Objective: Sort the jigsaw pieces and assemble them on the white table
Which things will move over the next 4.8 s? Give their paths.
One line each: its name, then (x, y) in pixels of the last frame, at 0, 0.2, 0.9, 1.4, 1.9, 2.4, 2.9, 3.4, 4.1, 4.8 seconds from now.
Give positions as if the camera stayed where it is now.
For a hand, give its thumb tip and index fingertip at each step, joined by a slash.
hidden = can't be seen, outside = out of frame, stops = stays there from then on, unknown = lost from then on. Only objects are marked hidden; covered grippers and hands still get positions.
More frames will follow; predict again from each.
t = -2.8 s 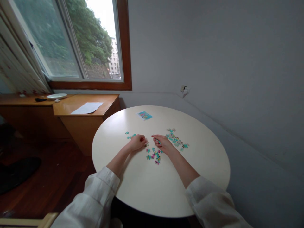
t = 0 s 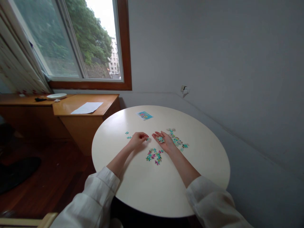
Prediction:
handful of jigsaw pieces: (161, 139) (161, 139) (160, 140) (157, 140) (156, 142) (156, 144) (157, 142) stops
pale jigsaw piece: (147, 139) (149, 143) (148, 147) hidden hidden hidden (149, 148) stops
teal jigsaw piece: hidden hidden hidden hidden hidden hidden (149, 136) (151, 136) (141, 137) (134, 140)
left hand: (148, 138)/(149, 138) (150, 142)/(149, 143) (148, 146)/(147, 147) (152, 140)/(154, 138) (153, 142)/(156, 141) (152, 139)/(154, 138) (150, 134)/(151, 135) (151, 137)/(151, 135) (140, 136)/(140, 137) (136, 140)/(134, 139)
right hand: (161, 132)/(159, 131) (161, 132)/(159, 131) (160, 132)/(158, 131) (159, 131)/(153, 131) (156, 131)/(148, 132) (155, 133)/(146, 133) (157, 132)/(151, 132) (158, 132)/(153, 131) stops

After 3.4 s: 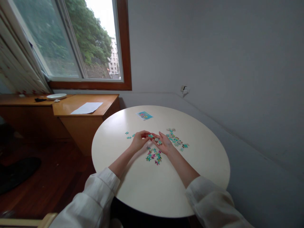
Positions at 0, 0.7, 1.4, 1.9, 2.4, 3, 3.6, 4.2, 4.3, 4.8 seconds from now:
teal jigsaw piece: (151, 136) (141, 137) (134, 140) stops
light green jigsaw piece: hidden hidden hidden hidden hidden hidden (139, 132) (134, 135) (133, 137) (132, 139)
left hand: (151, 137)/(151, 135) (140, 136)/(140, 137) (136, 141)/(134, 140) (144, 134)/(146, 135) (152, 143)/(153, 141) (150, 137)/(151, 139) (138, 129)/(139, 130) (134, 134)/(134, 134) (134, 136)/(133, 136) (133, 140)/(132, 139)

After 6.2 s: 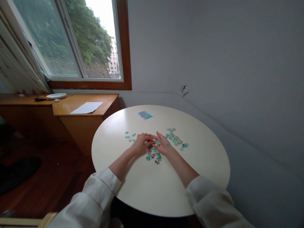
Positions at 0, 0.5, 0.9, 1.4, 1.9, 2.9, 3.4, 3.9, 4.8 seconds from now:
green patterned jigsaw piece: hidden (149, 137) (141, 138) (140, 140) hidden hidden hidden hidden hidden
small cluster of teal jigsaw pieces: (130, 136) (130, 136) (130, 136) (129, 134) (127, 134) (123, 133) stops
left hand: (152, 143)/(154, 143) (147, 136)/(148, 137) (140, 135)/(140, 137) (140, 138)/(139, 139) (142, 136)/(140, 133) (136, 133)/(132, 129) (157, 146)/(157, 144) (152, 141)/(154, 142) (145, 141)/(144, 144)
right hand: (155, 132)/(148, 134) (156, 133)/(149, 133) (159, 133)/(152, 133) (159, 133)/(152, 133) (159, 133)/(152, 133) (159, 133)/(152, 133) (158, 132)/(150, 133) (156, 133)/(149, 133) (161, 132)/(156, 131)

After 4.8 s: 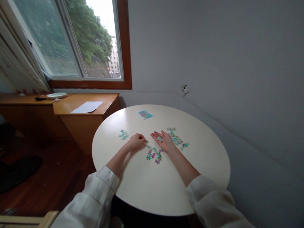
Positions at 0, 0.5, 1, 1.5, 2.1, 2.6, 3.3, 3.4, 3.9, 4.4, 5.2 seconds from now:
handful of jigsaw pieces: (160, 139) (160, 139) (160, 139) (160, 139) (160, 139) (156, 141) stops
dark patterned jigsaw piece: (145, 141) (145, 141) (144, 143) (144, 143) (148, 152) stops
teal jigsaw piece: hidden hidden hidden hidden hidden hidden hidden hidden (148, 133) (148, 133) (135, 136)
left hand: (145, 140)/(144, 143) (144, 140)/(143, 145) (145, 142)/(142, 146) (144, 143)/(140, 143) (148, 148)/(149, 152) (154, 143)/(156, 142) (150, 138)/(154, 137) (150, 138)/(153, 138) (148, 132)/(148, 133) (147, 133)/(147, 132) (135, 136)/(135, 136)
right hand: (161, 131)/(156, 130) (161, 131)/(156, 130) (161, 131)/(155, 131) (161, 131)/(155, 131) (161, 131)/(155, 131) (156, 130)/(148, 131) (155, 131)/(147, 133) (155, 131)/(147, 133) (156, 132)/(149, 133) stops

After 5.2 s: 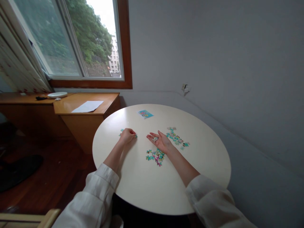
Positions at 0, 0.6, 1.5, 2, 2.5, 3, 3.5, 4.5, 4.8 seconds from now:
teal jigsaw piece: hidden hidden (149, 137) (146, 134) (138, 136) (135, 136) (135, 137) hidden hidden
left hand: (135, 135)/(135, 136) (133, 135)/(132, 133) (149, 135)/(150, 137) (144, 132)/(145, 135) (138, 135)/(136, 138) (135, 135)/(133, 133) (135, 132)/(133, 132) (149, 138)/(149, 139) (149, 136)/(148, 137)
right hand: (158, 131)/(150, 132) (158, 131)/(150, 132) (156, 131)/(148, 132) (154, 133)/(149, 134) (155, 133)/(149, 133) (155, 133)/(150, 134) (152, 139)/(149, 134) (153, 133)/(149, 133) (159, 132)/(155, 131)

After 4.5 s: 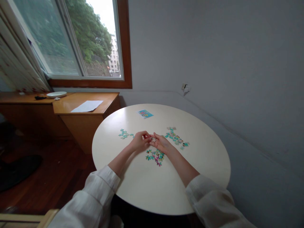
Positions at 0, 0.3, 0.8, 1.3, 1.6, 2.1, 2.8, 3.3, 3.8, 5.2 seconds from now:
multicolored jigsaw piece: hidden (150, 136) (150, 143) (150, 144) (153, 148) hidden hidden hidden hidden hidden
green jigsaw piece: hidden hidden hidden hidden hidden hidden (151, 136) (151, 138) (135, 130) (130, 129)
left hand: (150, 138)/(149, 139) (149, 137)/(149, 138) (150, 144)/(150, 146) (149, 144)/(150, 145) (151, 144)/(152, 145) (151, 139)/(153, 139) (148, 135)/(149, 138) (150, 136)/(150, 138) (134, 129)/(133, 131) (132, 128)/(132, 129)
right hand: (153, 133)/(149, 133) (159, 132)/(155, 131) (161, 132)/(156, 131) (161, 132)/(156, 130) (161, 129)/(154, 129) (157, 129)/(148, 131) (154, 132)/(147, 133) (151, 136)/(148, 136) (153, 134)/(147, 135) (167, 132)/(170, 128)

